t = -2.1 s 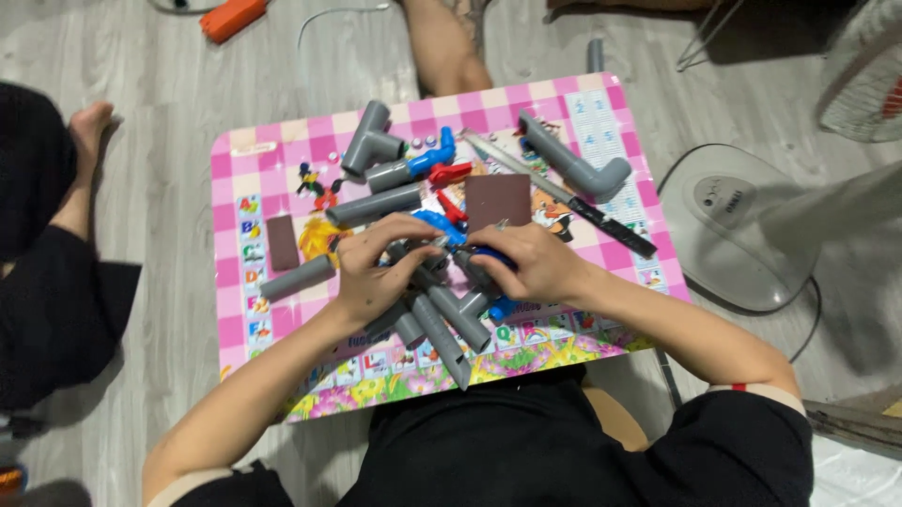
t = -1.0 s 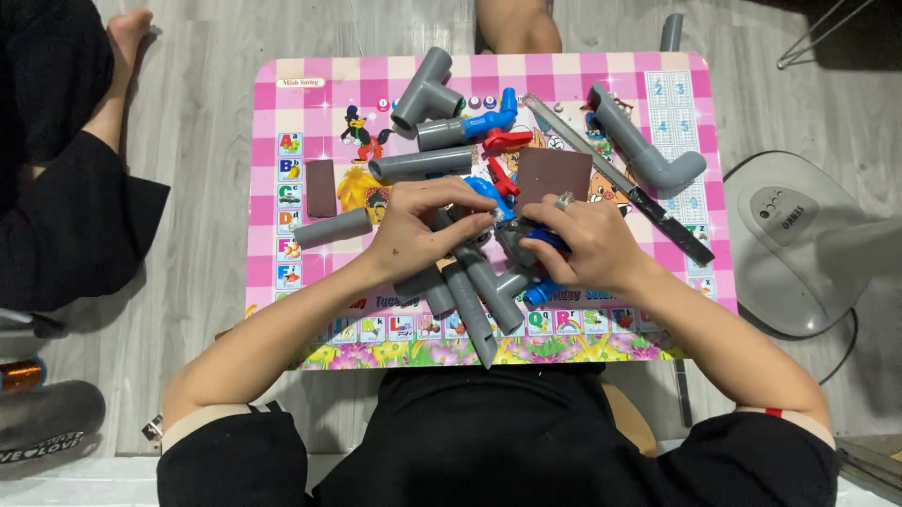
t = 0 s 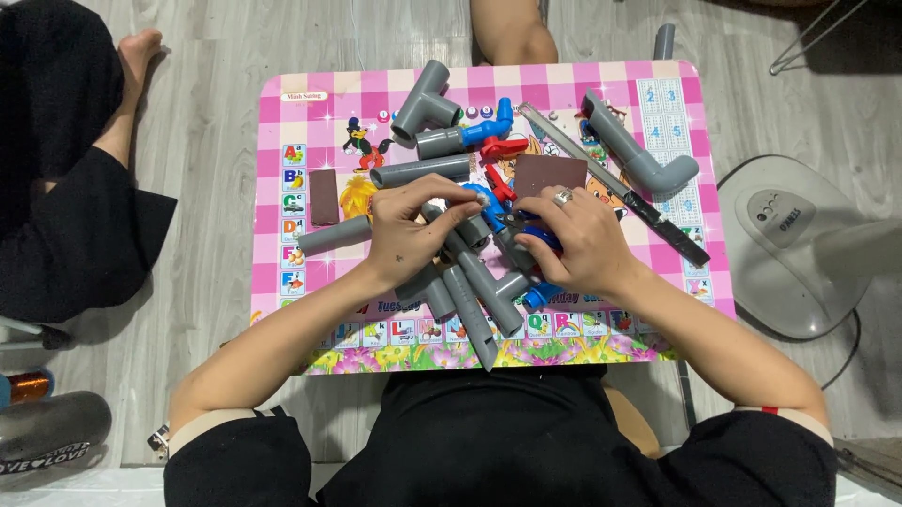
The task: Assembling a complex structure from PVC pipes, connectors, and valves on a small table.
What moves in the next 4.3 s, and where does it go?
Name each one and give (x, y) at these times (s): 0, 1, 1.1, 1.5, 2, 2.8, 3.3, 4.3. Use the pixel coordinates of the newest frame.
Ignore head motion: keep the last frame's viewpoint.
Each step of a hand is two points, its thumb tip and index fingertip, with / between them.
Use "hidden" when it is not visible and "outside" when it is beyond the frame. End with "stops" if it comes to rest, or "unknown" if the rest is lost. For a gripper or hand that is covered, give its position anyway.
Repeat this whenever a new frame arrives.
blue-handled cutting pliers: (533, 230) (535, 229) (534, 228) (531, 229) (534, 227) (538, 225) (540, 226) (558, 225)
small silver metal piece: (482, 201) (499, 219) stops
left hand: (475, 202)/(479, 191) (489, 221)/(485, 213) (490, 224)/(486, 213) (491, 227)/(487, 211) (492, 223)/(487, 207) (491, 225)/(486, 209) (495, 226)/(488, 211) (497, 224)/(493, 205)
right hand: (516, 234)/(517, 208) (517, 232)/(518, 199) (517, 234)/(517, 199) (522, 236)/(520, 209) (529, 225)/(509, 225) (527, 230)/(515, 211) (525, 227)/(516, 212) (528, 231)/(523, 211)

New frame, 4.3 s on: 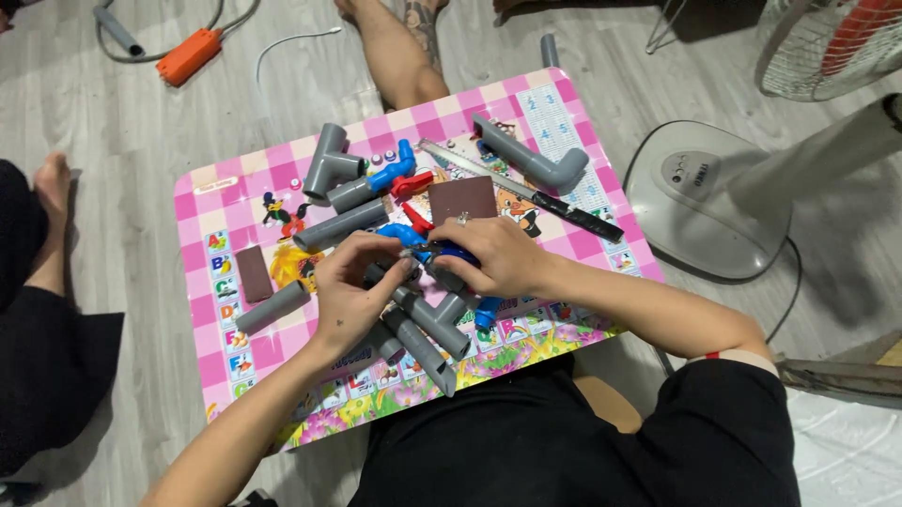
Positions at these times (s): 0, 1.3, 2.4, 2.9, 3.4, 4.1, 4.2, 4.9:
blue-handled cutting pliers: (448, 252) (466, 222) stops
small silver metal piece: (409, 253) (412, 263) hidden hidden hidden hidden hidden (421, 279)
left hand: (411, 259)/(402, 243) (413, 267)/(405, 250) (391, 247)/(385, 241) (395, 247)/(386, 240) (392, 252)/(386, 248) (412, 269)/(414, 257) (413, 269)/(414, 260) (417, 274)/(419, 271)
right hand: (440, 259)/(434, 241) (418, 266)/(419, 258) (435, 247)/(435, 247) (415, 341)/(404, 348) (481, 30)/(459, 23) (421, 264)/(419, 263) (426, 269)/(423, 267) (429, 285)/(427, 283)

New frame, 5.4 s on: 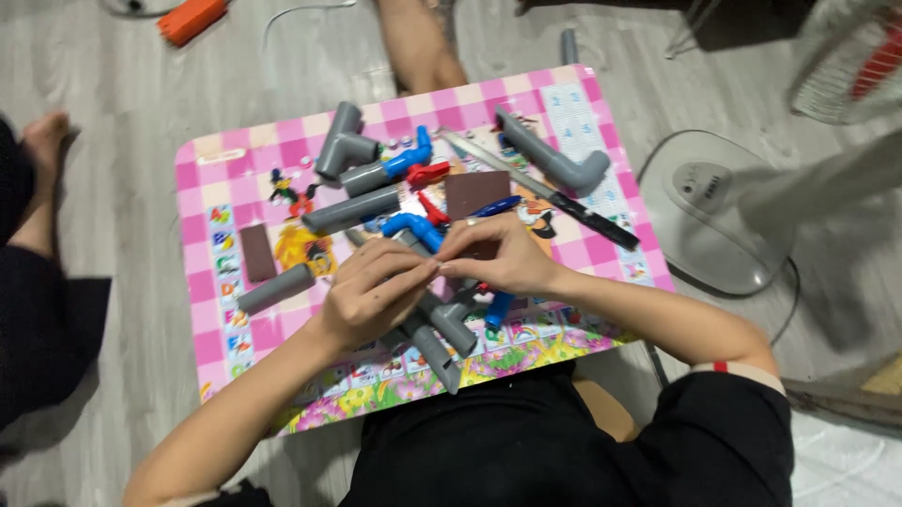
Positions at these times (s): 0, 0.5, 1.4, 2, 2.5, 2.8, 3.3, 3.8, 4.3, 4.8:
left hand: (430, 268)/(437, 263) (418, 278)/(424, 267) (415, 249)/(413, 250) (430, 254)/(424, 257) (432, 262)/(429, 262) (434, 263)/(431, 264) (414, 247)/(416, 240) (404, 239)/(415, 230) (408, 242)/(414, 225) (424, 255)/(424, 238)
right hand: (443, 272)/(438, 262) (442, 271)/(436, 263) (440, 256)/(437, 256) (444, 250)/(446, 255) (441, 262)/(442, 263) (444, 263)/(446, 263) (449, 245)/(436, 236) (435, 247)/(437, 245) (446, 238)/(454, 238) (437, 256)/(446, 257)

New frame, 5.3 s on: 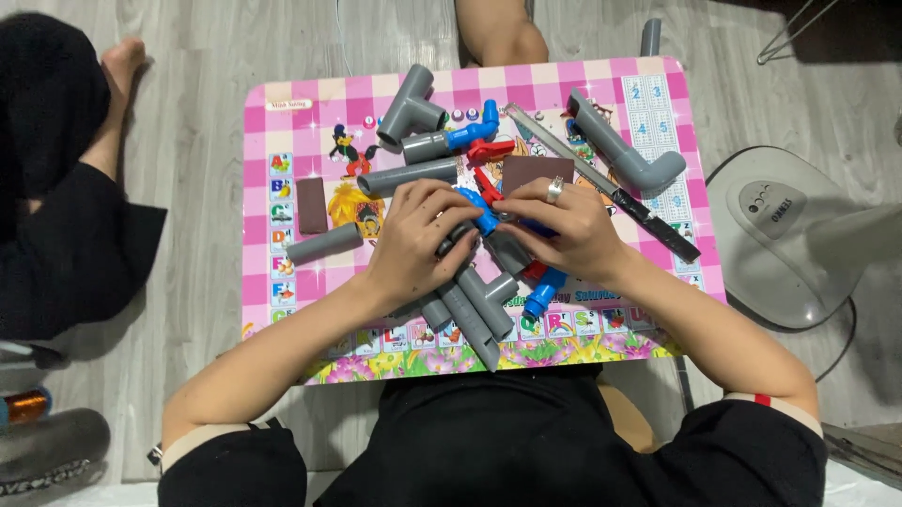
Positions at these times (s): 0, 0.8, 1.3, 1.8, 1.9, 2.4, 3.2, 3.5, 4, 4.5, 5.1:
blue-handled cutting pliers: (536, 220) (536, 220) (536, 220) (533, 219) (528, 220) (520, 226) (525, 213) (525, 207) (522, 203) (521, 210) (519, 213)
short gray PVC pipe fitting: hidden (462, 231) (460, 210) (458, 215) (457, 214) (446, 194) (455, 192) (468, 197) (474, 204) (472, 203) (477, 208)
left hand: (478, 225)/(479, 213) (479, 246)/(469, 204) (474, 222)/(465, 182) (461, 212)/(474, 183) (459, 210)/(472, 184) (456, 210)/(454, 166) (464, 211)/(453, 169) (468, 215)/(471, 171) (473, 219)/(475, 170) (475, 218)/(474, 174) (478, 222)/(480, 180)
right hand: (503, 219)/(501, 208) (575, 146)/(635, 63) (558, 180)/(573, 164) (571, 204)/(566, 185) (563, 204)/(555, 187) (537, 242)/(531, 202) (530, 215)/(530, 185) (517, 210)/(516, 170) (516, 211)/(512, 165) (517, 213)/(512, 167) (515, 218)/(510, 183)

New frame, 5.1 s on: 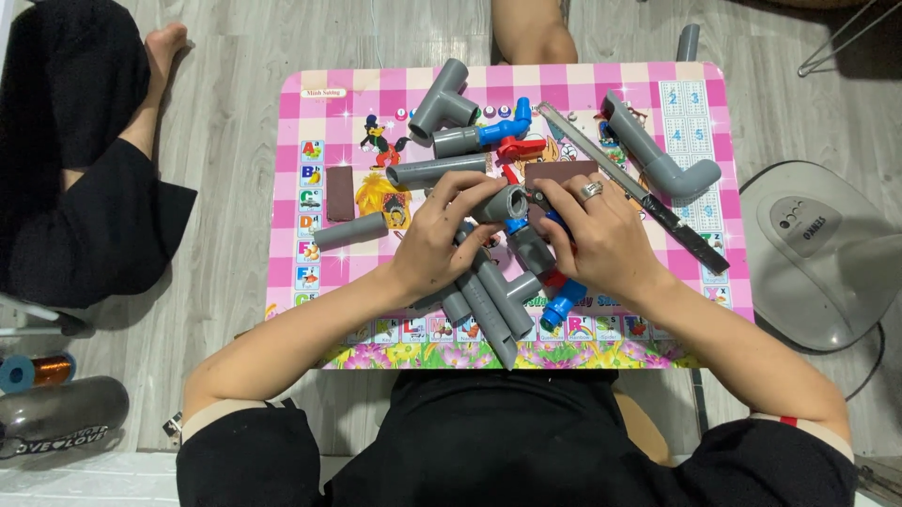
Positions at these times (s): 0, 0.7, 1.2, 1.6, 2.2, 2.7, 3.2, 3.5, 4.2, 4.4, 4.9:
short gray PVC pipe fitting: (503, 206) (494, 212) (489, 210) (502, 219) (504, 219) (496, 224) stops
left hand: (503, 220)/(509, 178) (500, 233)/(501, 195) (496, 231)/(504, 191) (508, 232)/(509, 188) (507, 230)/(510, 187) (513, 243)/(504, 208) (507, 234)/(502, 201) (511, 236)/(505, 199) (510, 242)/(503, 216) (510, 234)/(502, 207) (512, 237)/(506, 205)
right hand: (541, 218)/(538, 182) (540, 230)/(543, 205) (539, 225)/(529, 179) (540, 222)/(524, 178) (538, 222)/(522, 182) (531, 231)/(530, 205) (537, 229)/(526, 196) (532, 225)/(521, 186) (530, 232)/(529, 204) (530, 226)/(530, 200) (526, 224)/(522, 196)

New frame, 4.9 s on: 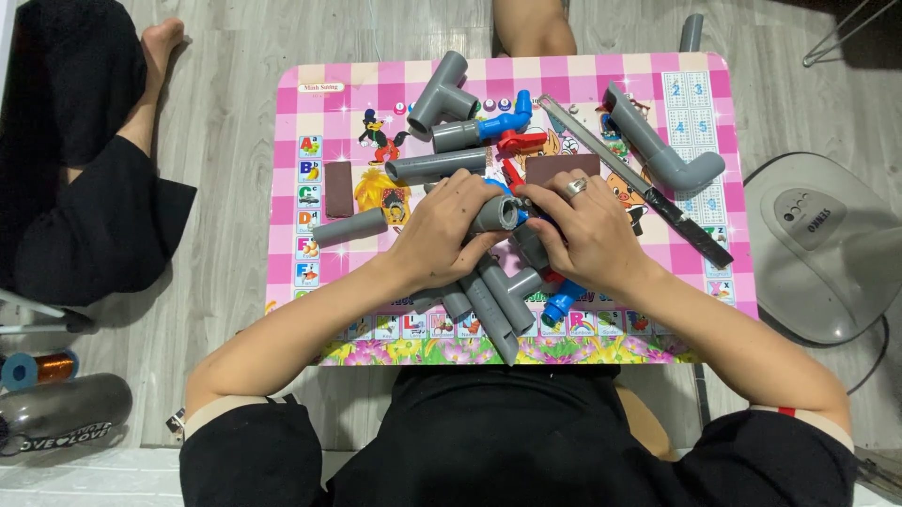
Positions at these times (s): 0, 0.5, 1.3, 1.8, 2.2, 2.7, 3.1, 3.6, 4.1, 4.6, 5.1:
blue-handled cutting pliers: (536, 211) (534, 212) (548, 215) (542, 212) (539, 208) (539, 210) (561, 180) (553, 198) (527, 219) (518, 225) (538, 211)
short gray PVC pipe fitting: (496, 214) (493, 216) (494, 209) (498, 212) (498, 214) (495, 212) (482, 193) (469, 206) (472, 222) (472, 228) (465, 217)
left hand: (513, 232)/(506, 200) (509, 232)/(503, 203) (499, 227)/(511, 204) (513, 229)/(509, 186) (513, 231)/(509, 187) (507, 227)/(507, 186) (497, 208)/(492, 160) (486, 204)/(498, 177) (511, 227)/(515, 205) (508, 225)/(518, 215) (501, 211)/(502, 200)
right hand: (527, 218)/(523, 190) (530, 225)/(529, 199) (541, 215)/(530, 206) (530, 216)/(524, 183) (527, 217)/(522, 180) (529, 216)/(531, 195) (555, 188)/(558, 166) (550, 195)/(546, 179) (517, 231)/(517, 208) (516, 232)/(516, 210) (531, 212)/(532, 192)

